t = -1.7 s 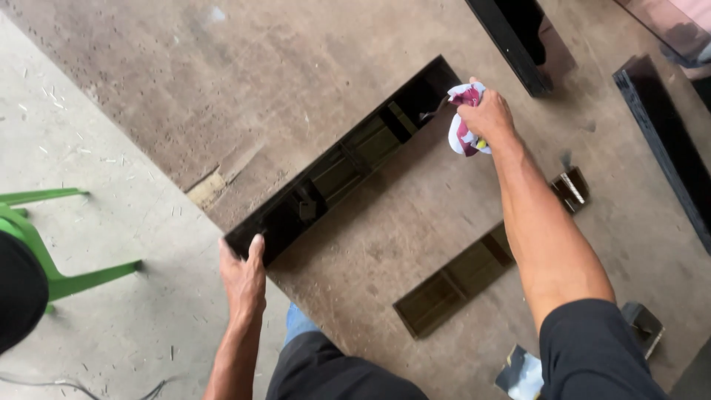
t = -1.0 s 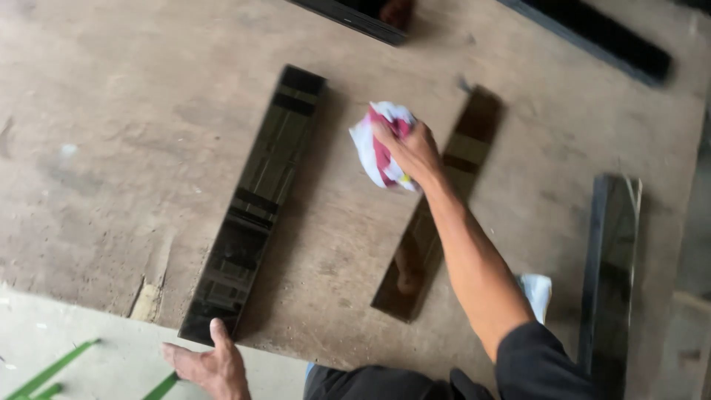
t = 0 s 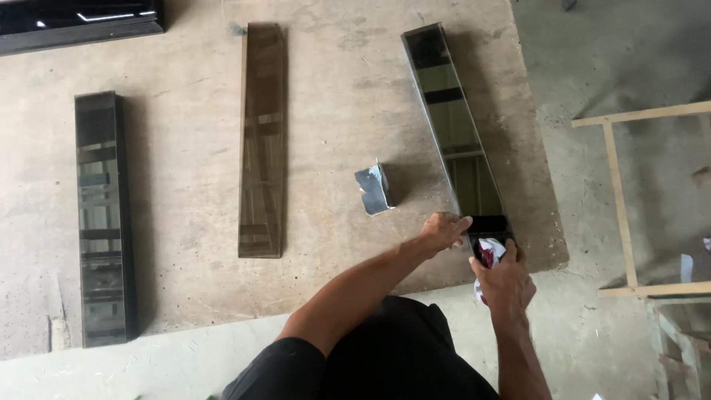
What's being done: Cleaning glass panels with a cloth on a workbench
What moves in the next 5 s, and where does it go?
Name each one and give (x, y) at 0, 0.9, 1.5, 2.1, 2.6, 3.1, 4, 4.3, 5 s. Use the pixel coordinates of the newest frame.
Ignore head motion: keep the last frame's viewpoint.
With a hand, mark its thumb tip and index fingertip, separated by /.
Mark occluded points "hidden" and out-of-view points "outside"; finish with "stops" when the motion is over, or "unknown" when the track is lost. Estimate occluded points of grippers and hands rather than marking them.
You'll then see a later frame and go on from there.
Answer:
maroon and white cloth: (488, 260) (451, 198) (445, 66) (298, 257) (336, 160) (404, 46) (308, 184) (336, 137) (273, 212)
tinted glass panel: (459, 144) (372, 179) (279, 242) (238, 171) (284, 232) (296, 155) (188, 190) (63, 173) (16, 206)
left hand: (468, 220)/(461, 228) (364, 202)/(352, 224) (250, 309)/(225, 317) (229, 258)/(202, 272) (240, 290)/(201, 303) (276, 234)/(252, 251) (192, 134)/(223, 104) (71, 147)/(107, 109) outside/(21, 148)
right hand: (470, 258)/(510, 241) (445, 202)/(451, 206) (420, 78)/(427, 72) (315, 171)/(306, 178) (309, 191)/(322, 183) outside/(425, 2) (298, 197)/(303, 169) (320, 146)/(329, 119) (284, 162)/(260, 197)

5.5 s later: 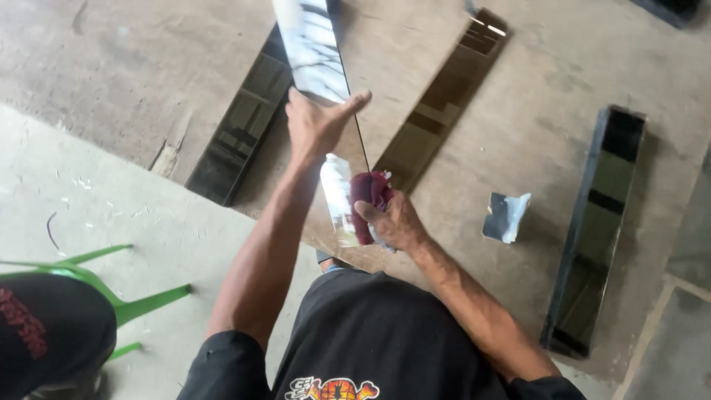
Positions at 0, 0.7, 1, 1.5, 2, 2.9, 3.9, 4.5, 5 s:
maroon and white cloth: (371, 207) (432, 237) (431, 255) (429, 256) (430, 253) (556, 345) (550, 224) (594, 223) (514, 204)
tinted glass panel: (322, 94) (258, 94) (259, 99) (261, 105) (262, 106) (264, 88) stops
tinted glass panel: (597, 231) (597, 231) (597, 231) (597, 231) (597, 231) (599, 233) (549, 238) (595, 212) (542, 215)
left hand: (363, 90)/(297, 87) (283, 125)/(240, 85) (279, 122)/(242, 84) (292, 125)/(239, 83) (290, 120)/(244, 88) (540, 293)/(527, 278) (449, 252)/(417, 238) (466, 225)/(434, 215) (462, 209)/(433, 200)
right hand: (355, 208)/(374, 217) (423, 225)/(432, 232) (424, 238)/(433, 259) (420, 243)/(430, 256) (419, 243)/(436, 253) (542, 349)/(574, 337) (556, 232)/(569, 214) (694, 253)/(668, 198) (483, 215)/(507, 194)

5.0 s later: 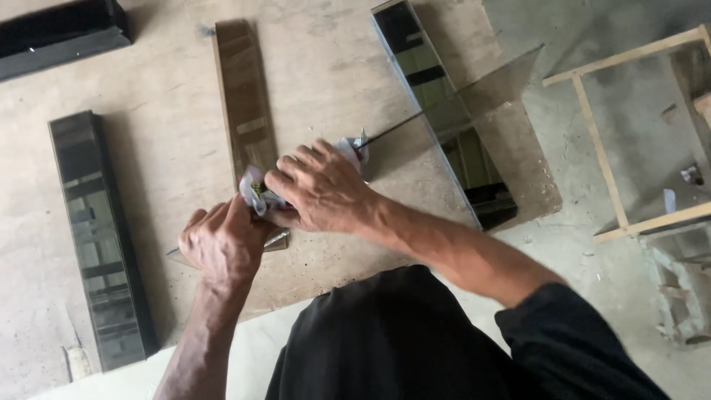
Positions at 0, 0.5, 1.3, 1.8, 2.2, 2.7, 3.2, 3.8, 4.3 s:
maroon and white cloth: (291, 181) (523, 43) (301, 108) (370, 141) (339, 169) (334, 229) (344, 244) (338, 251) (346, 250)
tinted glass panel: (361, 150) (326, 142) (261, 122) (166, 149) (40, 179) (52, 285) (84, 244) (99, 242) (108, 250)
left hand: (280, 210)/(250, 224) (268, 240)/(244, 254) (229, 105)/(249, 94) (129, 123)/(145, 103) (11, 171)/(29, 145) (25, 251)/(41, 266) (70, 223)/(72, 245) (118, 226)/(38, 235) (139, 233)/(72, 235)
right hand: (272, 212)/(279, 179) (568, 2)/(523, 16) (287, 112)/(293, 110) (357, 148)/(366, 144) (329, 163)/(316, 148) (324, 222)/(332, 224) (334, 238)/(348, 237) (327, 244)/(341, 244) (336, 244)/(352, 245)

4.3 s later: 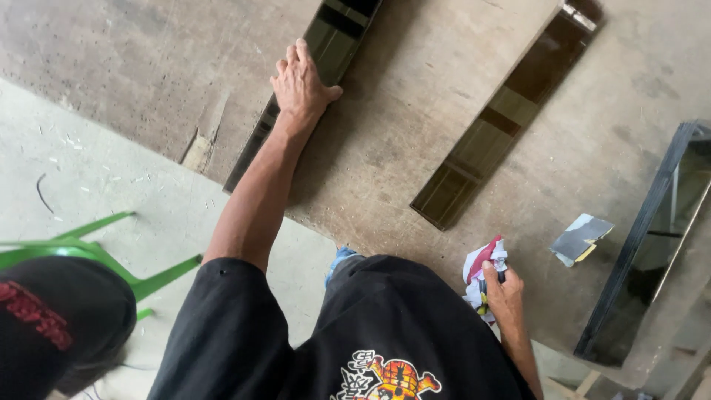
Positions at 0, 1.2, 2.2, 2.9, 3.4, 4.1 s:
maroon and white cloth: (484, 274) outside outside (623, 352) (590, 344) (592, 266)
tinted glass panel: (311, 83) (314, 72) (325, 73) stops
tinted glass panel: (653, 247) (653, 247) hidden (627, 235) (597, 235) (548, 224)
left hand: (341, 92)/(298, 39) (250, 179)/(233, 178) (256, 214)/(238, 217) (576, 290)/(562, 276) (595, 300)/(575, 296) (517, 247)/(506, 242)
right hand: (487, 265)/(488, 274) outside outside (616, 352)/(628, 353) (577, 353)/(604, 343) (583, 275)/(607, 256)

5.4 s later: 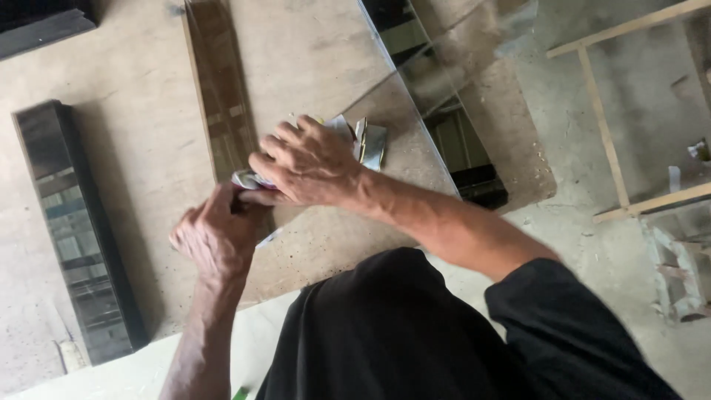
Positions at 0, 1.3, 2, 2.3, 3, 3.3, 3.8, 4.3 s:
maroon and white cloth: (283, 169) (296, 127) (225, 134) (238, 162) (339, 227) (343, 240) (350, 245) (348, 242)
tinted glass panel: (361, 122) (246, 137) (56, 164) (40, 191) (2, 309) (53, 267) (77, 236) (86, 232)
left hand: (256, 196)/(238, 209) (220, 109)/(247, 83) outside/(26, 121) outside outside (41, 249)/(35, 255) (69, 223)/(60, 232) (120, 213)/(43, 220)
right hand: (250, 191)/(275, 163) (272, 124)/(277, 115) (233, 143)/(233, 115) (249, 124)/(238, 134) (333, 202)/(324, 205) (334, 218)/(337, 220) (343, 223)/(345, 223) (342, 223)/(348, 225)

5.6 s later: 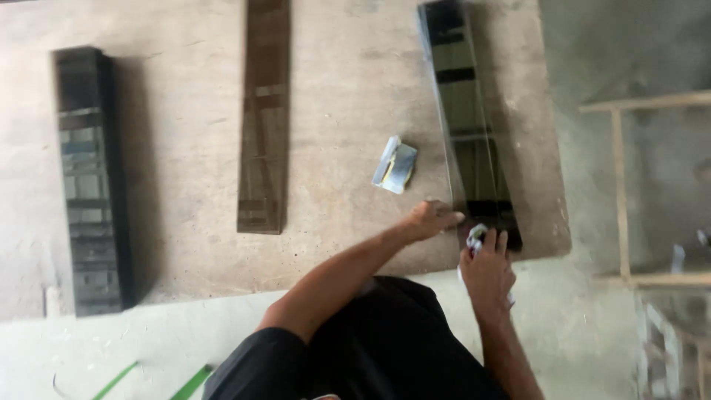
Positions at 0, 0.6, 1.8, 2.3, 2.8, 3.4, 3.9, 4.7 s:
maroon and white cloth: (478, 242) (474, 188) (313, 222) (338, 164) (496, 54) (237, 80) (189, 154) (310, 127)
tinted glass panel: (464, 124) (425, 145) (358, 93) (403, 153) (318, 122) (297, 104) (243, 146) (148, 142)
left hand: (459, 218)/(447, 221) (396, 202)/(379, 224) (267, 207)/(243, 216) (279, 240)/(248, 238) (262, 232)/(243, 248) (230, 165)/(250, 124) (183, 182)/(199, 170) (36, 182)/(68, 142)
right hand: (468, 252)/(492, 234) (464, 189)/(476, 199) (294, 170)/(273, 171) (283, 200)/(312, 175) outside (221, 88)/(251, 76) (167, 178)/(210, 186) (291, 149)/(318, 163)

